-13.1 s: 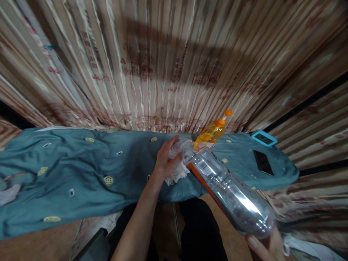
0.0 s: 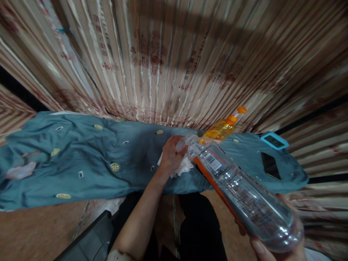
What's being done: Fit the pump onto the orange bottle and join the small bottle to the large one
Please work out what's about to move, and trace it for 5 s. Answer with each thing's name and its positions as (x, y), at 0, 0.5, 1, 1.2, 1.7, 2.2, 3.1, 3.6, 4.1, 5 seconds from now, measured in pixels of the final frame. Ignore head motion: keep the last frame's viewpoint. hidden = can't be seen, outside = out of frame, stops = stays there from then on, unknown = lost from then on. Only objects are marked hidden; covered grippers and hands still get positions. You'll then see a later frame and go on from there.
large clear bottle with orange label: (244, 194) (244, 194) (244, 194) (244, 194) (244, 194) (244, 193) (243, 192) (240, 190) stops

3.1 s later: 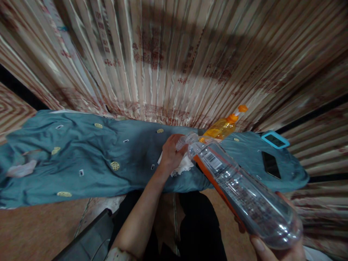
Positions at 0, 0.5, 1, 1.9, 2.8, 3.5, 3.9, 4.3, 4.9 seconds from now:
large clear bottle with orange label: (243, 191) (240, 189) (237, 187) (239, 187) (238, 190) (241, 193) (245, 199) stops

